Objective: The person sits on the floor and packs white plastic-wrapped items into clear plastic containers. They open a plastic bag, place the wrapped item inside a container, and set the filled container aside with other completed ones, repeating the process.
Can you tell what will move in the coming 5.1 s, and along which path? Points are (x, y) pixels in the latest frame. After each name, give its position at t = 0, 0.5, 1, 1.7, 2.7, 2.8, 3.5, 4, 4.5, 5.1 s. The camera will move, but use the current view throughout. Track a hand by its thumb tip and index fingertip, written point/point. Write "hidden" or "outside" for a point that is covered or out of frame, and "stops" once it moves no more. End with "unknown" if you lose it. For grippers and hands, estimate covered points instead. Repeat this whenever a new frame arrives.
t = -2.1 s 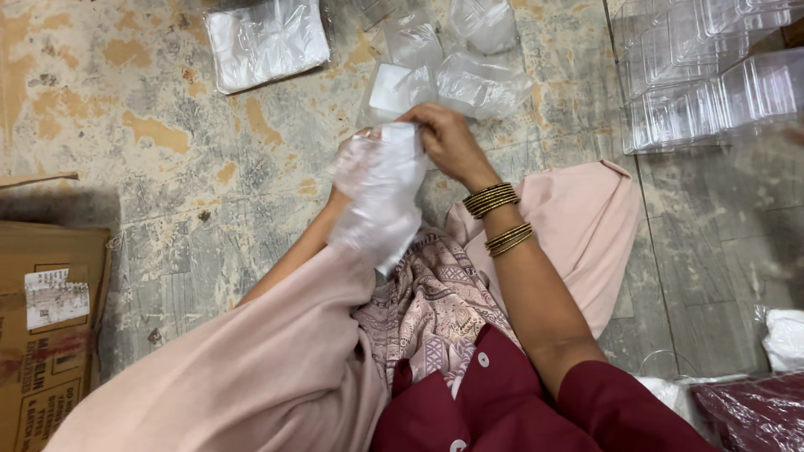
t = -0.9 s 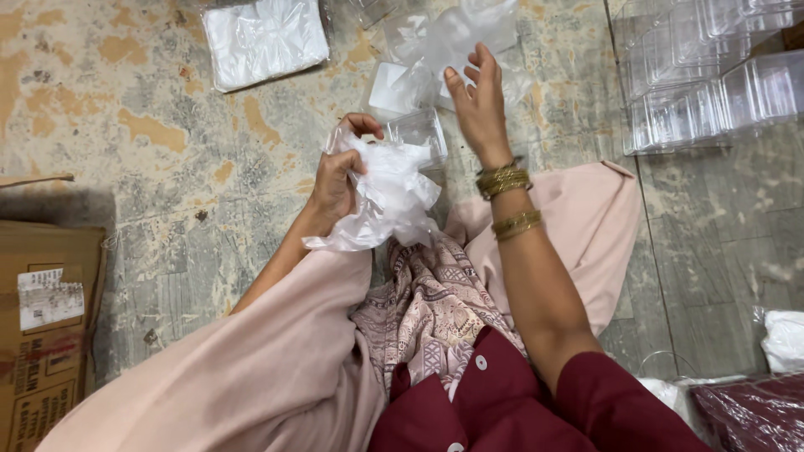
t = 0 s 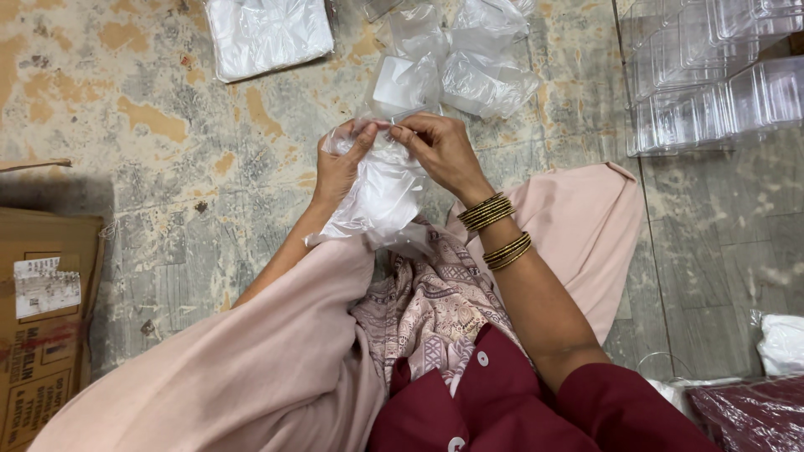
bunch of thin plastic bags: (379, 191) (384, 231) (395, 189) (378, 202) (382, 170) (391, 177) (383, 170) (396, 189) (388, 181) (387, 182)
clear container in plastic bag: (417, 126) (417, 126) (417, 130) (390, 158) (469, 54) stops
left hand: (375, 129)/(382, 130) (404, 163)/(407, 158) (410, 128)/(398, 104) (382, 119)/(379, 129) (348, 86)/(366, 97) (366, 101)/(376, 98) (349, 122)/(356, 124) (370, 125)/(379, 142) (376, 127)/(374, 120) (377, 124)/(370, 126)
right hand: (393, 132)/(392, 133) (465, 113)/(463, 113) (446, 149)/(447, 139) (417, 136)/(411, 123) (389, 150)/(391, 123) (392, 141)/(386, 126) (419, 159)/(430, 128) (380, 141)/(387, 150) (395, 129)/(397, 133) (395, 130)/(403, 144)

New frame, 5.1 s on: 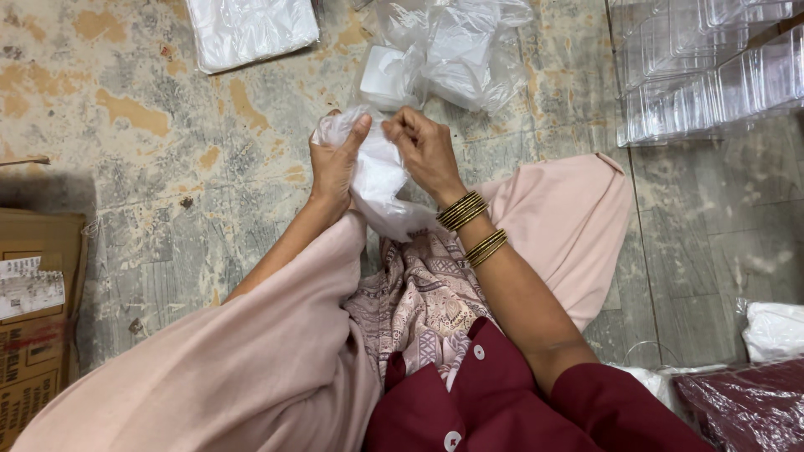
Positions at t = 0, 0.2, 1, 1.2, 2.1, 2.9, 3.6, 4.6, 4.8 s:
bunch of thin plastic bags: (379, 176) (380, 179) (379, 182) (378, 183) (394, 174) (382, 182) (386, 180) (382, 201) (384, 220)
left hand: (368, 117)/(361, 119) (368, 121)/(363, 119) (368, 120)/(359, 129) (357, 115)/(358, 133) (387, 122)/(388, 115) (370, 123)/(367, 123) (376, 123)/(377, 121) (355, 132)/(377, 132) (378, 170)/(396, 158)
right hand: (387, 123)/(395, 137) (390, 115)/(401, 140) (379, 142)/(383, 141) (382, 138)/(383, 143) (396, 131)/(402, 130) (391, 134)/(388, 133) (385, 130)/(390, 122) (423, 93)/(412, 98) (438, 104)/(428, 99)

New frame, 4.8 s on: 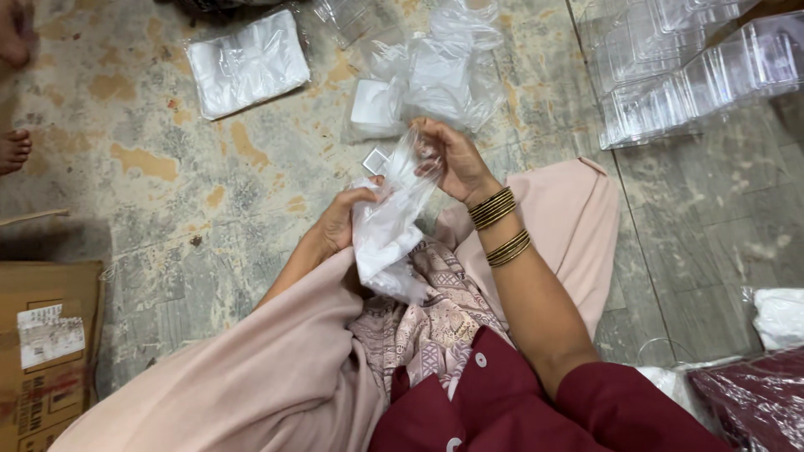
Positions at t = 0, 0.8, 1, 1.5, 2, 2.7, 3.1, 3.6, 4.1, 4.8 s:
bunch of thin plastic bags: (383, 245) (362, 226) (366, 222) (371, 218) (370, 232) (383, 269) (367, 272) (371, 275) (369, 278) (381, 276)
clear container in plastic bag: (383, 166) (387, 182) (382, 184) (368, 178) (371, 189) (377, 218) (413, 57) (406, 50) stops
single clear plastic container: hidden hidden hidden hidden hidden hidden hidden (640, 130) (632, 128) (468, 160)
left hand: (373, 198)/(389, 185) (350, 171)/(347, 153) (347, 169)/(346, 152) (327, 184)/(326, 170) (346, 173)/(353, 165) (372, 191)/(375, 183) (366, 191)/(375, 205) (375, 206)/(373, 211) (377, 209)/(368, 198) (388, 212)/(365, 178)
right hand: (423, 132)/(414, 128) (366, 156)/(360, 147) (373, 166)/(366, 154) (372, 157)/(374, 145) (383, 165)/(381, 159) (383, 164)/(386, 173) (412, 86)/(400, 78) (626, 147)/(679, 136) (598, 133)/(671, 119) (499, 180)/(479, 125)

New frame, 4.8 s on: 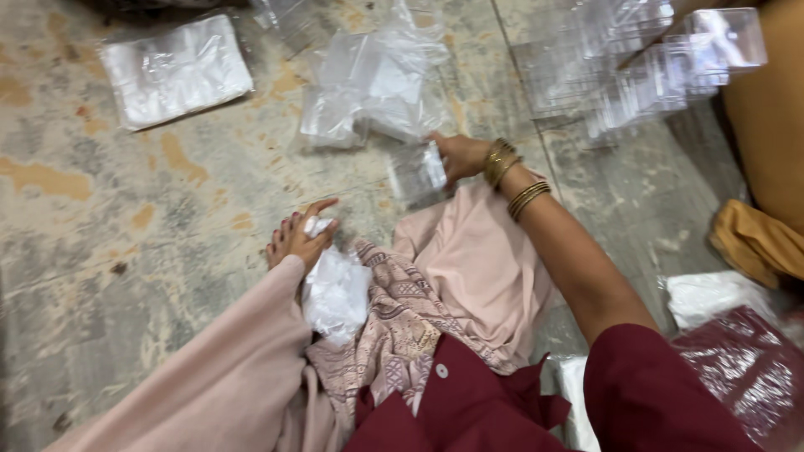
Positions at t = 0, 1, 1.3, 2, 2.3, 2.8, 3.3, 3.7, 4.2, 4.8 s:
bunch of thin plastic bags: (335, 291) (323, 296) (325, 296) (333, 289) (342, 290) (333, 276) (269, 234) (267, 231) (227, 218) (311, 230)
single clear plastic container: (417, 172) (346, 194) (346, 194) (346, 194) (346, 194) hidden hidden hidden hidden hidden
stack of clear plastic containers: (672, 75) (664, 92) (667, 92) (675, 82) (506, 77) (297, 144) (284, 106) stops
left hand: (339, 226)/(314, 192) (329, 237)/(306, 197) (329, 235)/(300, 193) (331, 232)/(308, 193) (331, 231)/(307, 194) (295, 206)/(282, 177) (266, 170)/(244, 95) (231, 163)/(187, 104) (128, 141)/(139, 103) (292, 114)/(325, 100)
right hand: (447, 191)/(426, 138) (582, 131)/(642, 115) (576, 129)/(645, 114) (580, 171)/(636, 128) (466, 183)/(484, 136) (368, 220)/(372, 148) (416, 229)/(438, 209) (420, 255)/(432, 244) (419, 254)/(432, 246) (322, 146)/(337, 124)

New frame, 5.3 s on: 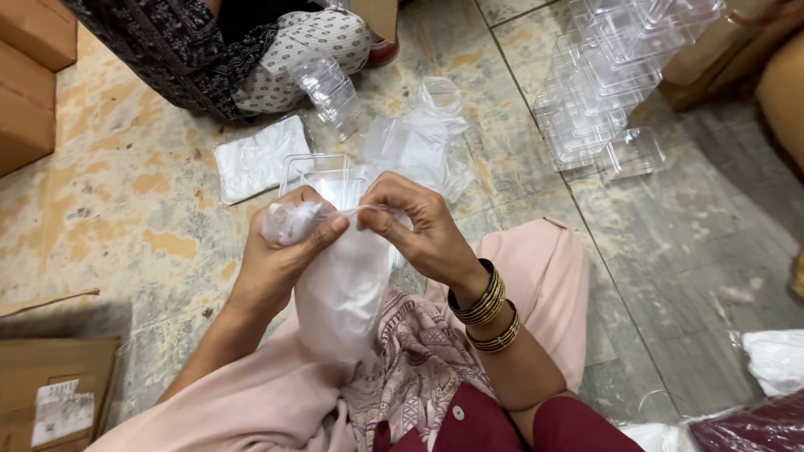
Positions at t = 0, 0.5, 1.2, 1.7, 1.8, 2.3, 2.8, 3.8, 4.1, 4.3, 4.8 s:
bunch of thin plastic bags: (342, 282) (338, 294) (333, 289) (334, 293) (333, 290) (332, 292) (355, 288) (328, 302) (329, 312) (336, 338) (308, 275)
left hand: (343, 222)/(335, 221) (307, 228)/(305, 239) (323, 224)/(331, 207) (332, 228)/(327, 230) (327, 225)/(329, 230) (293, 210)/(331, 199) (343, 220)/(351, 206) (331, 222)/(332, 215) (309, 234)/(327, 248) (323, 272)/(331, 272) (303, 208)/(268, 156)
right hand: (363, 220)/(362, 226) (365, 212)/(360, 223) (351, 222)/(352, 217) (355, 213)/(350, 217) (357, 208)/(352, 214) (354, 212)/(349, 217) (366, 216)/(366, 200) (350, 222)/(357, 220) (366, 204)/(365, 212) (413, 180)/(401, 192) (373, 183)/(355, 149)

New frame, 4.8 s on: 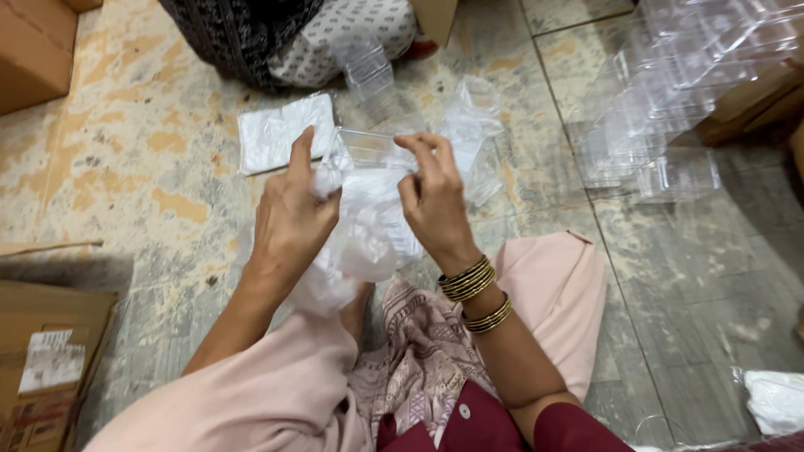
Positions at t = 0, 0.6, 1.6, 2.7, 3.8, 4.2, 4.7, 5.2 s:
bunch of thin plastic bags: (333, 257) (333, 250) (321, 288) (367, 263) (365, 259) (368, 254) (368, 260) (362, 263)
clear container in plastic bag: (367, 163) (366, 158) (374, 235) (452, 141) stops
left hand: (338, 189)/(310, 131) (347, 161)/(331, 142) (333, 177)/(343, 186) (364, 190)/(367, 186) (365, 185)/(366, 177) (365, 187)/(362, 181) (368, 196)/(368, 187) (362, 190)/(354, 194)
right hand: (412, 175)/(401, 137) (407, 178)/(408, 117) (385, 229)/(368, 246) (376, 206)/(382, 193) (389, 193)/(384, 187) (391, 194)/(387, 193) (386, 203)/(389, 201) (378, 214)/(385, 208)

